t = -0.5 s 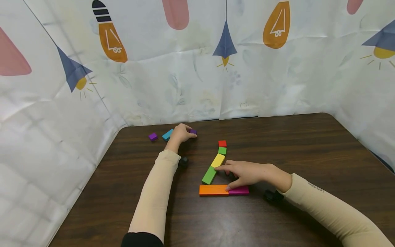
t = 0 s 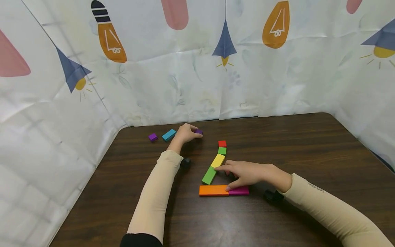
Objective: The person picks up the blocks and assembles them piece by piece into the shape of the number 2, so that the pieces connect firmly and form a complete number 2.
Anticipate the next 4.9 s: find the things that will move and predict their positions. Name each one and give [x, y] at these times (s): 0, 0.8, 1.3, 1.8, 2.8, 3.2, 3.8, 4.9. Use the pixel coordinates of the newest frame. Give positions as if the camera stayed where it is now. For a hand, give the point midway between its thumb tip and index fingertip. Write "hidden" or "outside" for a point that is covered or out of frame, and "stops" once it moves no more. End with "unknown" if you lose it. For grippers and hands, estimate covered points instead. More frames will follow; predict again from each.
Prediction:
dark purple cube block: [199, 132] [208, 133] [211, 134] [213, 136] [215, 137] stops
left hand: [193, 133] [203, 134] [206, 135] [209, 137] [208, 138] [208, 139] [209, 139] [205, 137]

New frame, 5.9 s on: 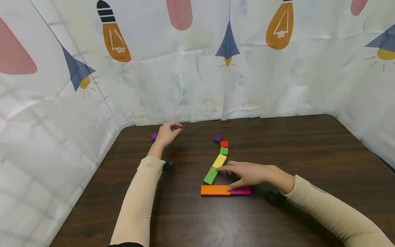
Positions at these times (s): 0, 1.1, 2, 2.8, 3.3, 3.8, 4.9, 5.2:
light blue rectangular block: hidden [172, 135] [174, 133] [183, 133] [188, 135] [195, 137] [203, 138] [205, 139]
left hand: [175, 128] [161, 135] [163, 134] [173, 133] [178, 136] [185, 138] [193, 139] [195, 140]

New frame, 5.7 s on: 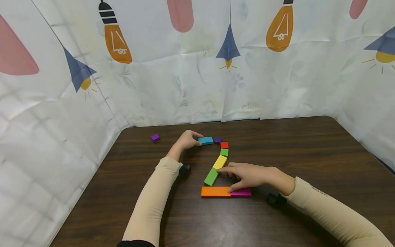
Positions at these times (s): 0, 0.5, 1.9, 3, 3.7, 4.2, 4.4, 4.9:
left hand: [196, 141] [196, 142] [196, 141] [174, 122] [148, 127] [145, 135] [144, 136] [145, 139]

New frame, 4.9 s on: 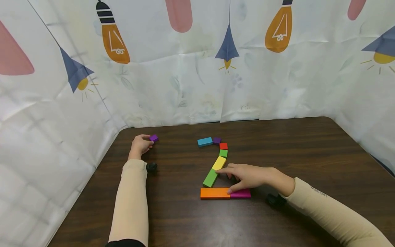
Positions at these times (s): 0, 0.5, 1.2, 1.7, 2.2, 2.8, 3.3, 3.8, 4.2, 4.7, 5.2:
bright purple cube block: [154, 139] [153, 138] [158, 136] [168, 134] [174, 135] [180, 137] [184, 139] [189, 141] [192, 143] stops
left hand: [143, 140] [143, 140] [148, 138] [159, 136] [166, 137] [172, 139] [176, 140] [181, 143] [184, 145] stops

